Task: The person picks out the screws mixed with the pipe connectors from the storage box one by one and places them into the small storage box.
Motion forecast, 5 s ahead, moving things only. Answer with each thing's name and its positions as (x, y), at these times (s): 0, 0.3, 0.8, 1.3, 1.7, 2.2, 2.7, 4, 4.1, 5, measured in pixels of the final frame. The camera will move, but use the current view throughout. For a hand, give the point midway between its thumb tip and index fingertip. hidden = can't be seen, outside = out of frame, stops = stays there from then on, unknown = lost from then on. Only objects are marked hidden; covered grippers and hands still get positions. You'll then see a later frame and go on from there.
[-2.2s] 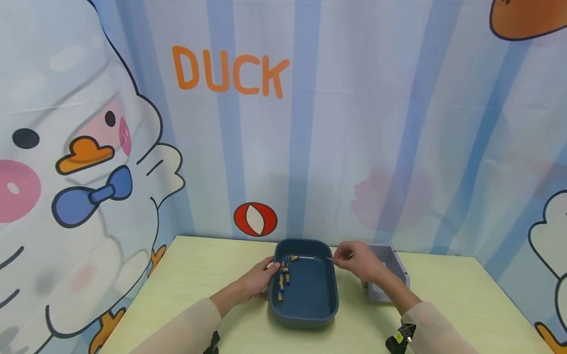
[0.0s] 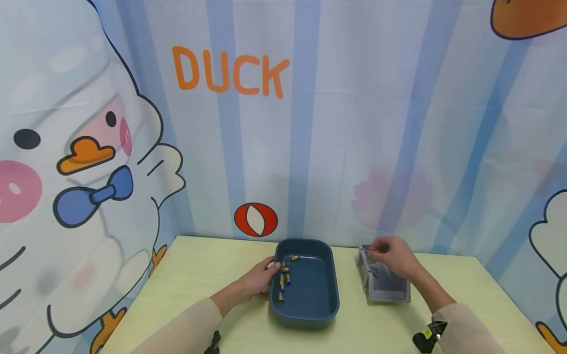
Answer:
right hand: (362, 247) (364, 247) (367, 247) (368, 249) (367, 252) (367, 253) (366, 250) (330, 241) (328, 241) (311, 242)

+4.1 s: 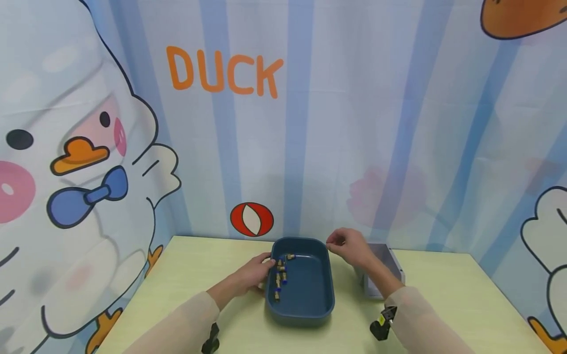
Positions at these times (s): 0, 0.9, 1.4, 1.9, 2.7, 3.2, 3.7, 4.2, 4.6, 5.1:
right hand: (324, 240) (307, 240) (299, 242) (293, 242) (288, 245) (286, 248) (284, 251) (286, 253) (287, 256) (286, 259)

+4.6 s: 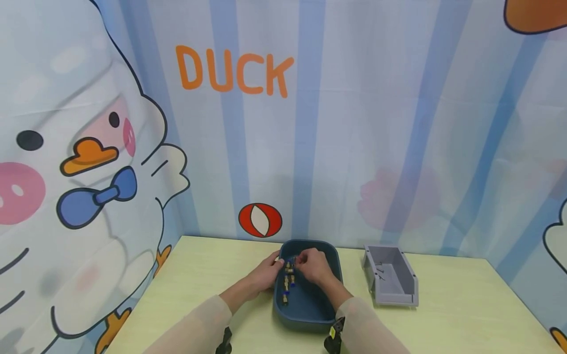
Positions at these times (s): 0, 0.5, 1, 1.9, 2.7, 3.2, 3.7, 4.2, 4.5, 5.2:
thin metal screw: hidden hidden hidden hidden hidden hidden (293, 275) (296, 275) (297, 274) (307, 273)
right hand: (295, 258) (294, 261) (293, 262) (292, 262) (295, 264) (294, 266) (296, 267) (298, 267) (299, 266) (309, 266)

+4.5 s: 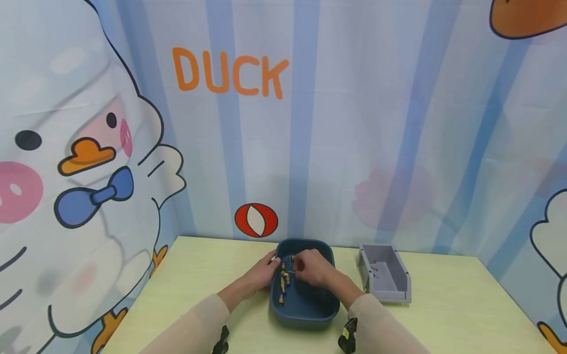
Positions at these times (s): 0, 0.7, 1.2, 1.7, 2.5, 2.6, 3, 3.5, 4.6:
thin metal screw: (292, 272) (303, 272) (306, 272) (310, 271) (328, 260) (330, 259) (336, 258) (345, 258) (363, 256)
right hand: (295, 265) (305, 265) (308, 265) (312, 264) (327, 256) (329, 255) (335, 253) (344, 253) (358, 250)

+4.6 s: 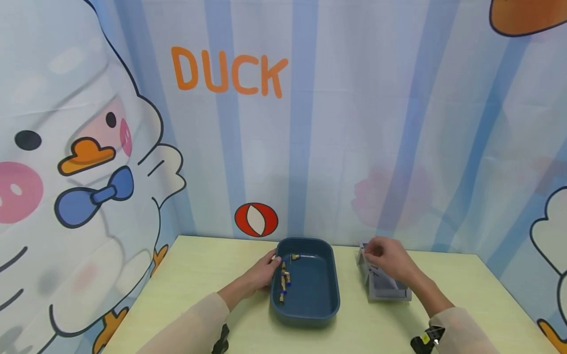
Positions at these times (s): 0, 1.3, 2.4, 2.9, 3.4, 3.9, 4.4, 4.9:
thin metal screw: (363, 255) (377, 254) (381, 279) stops
right hand: (358, 249) (371, 251) (362, 249) (353, 245) (341, 239) (326, 236) (315, 236) (306, 239)

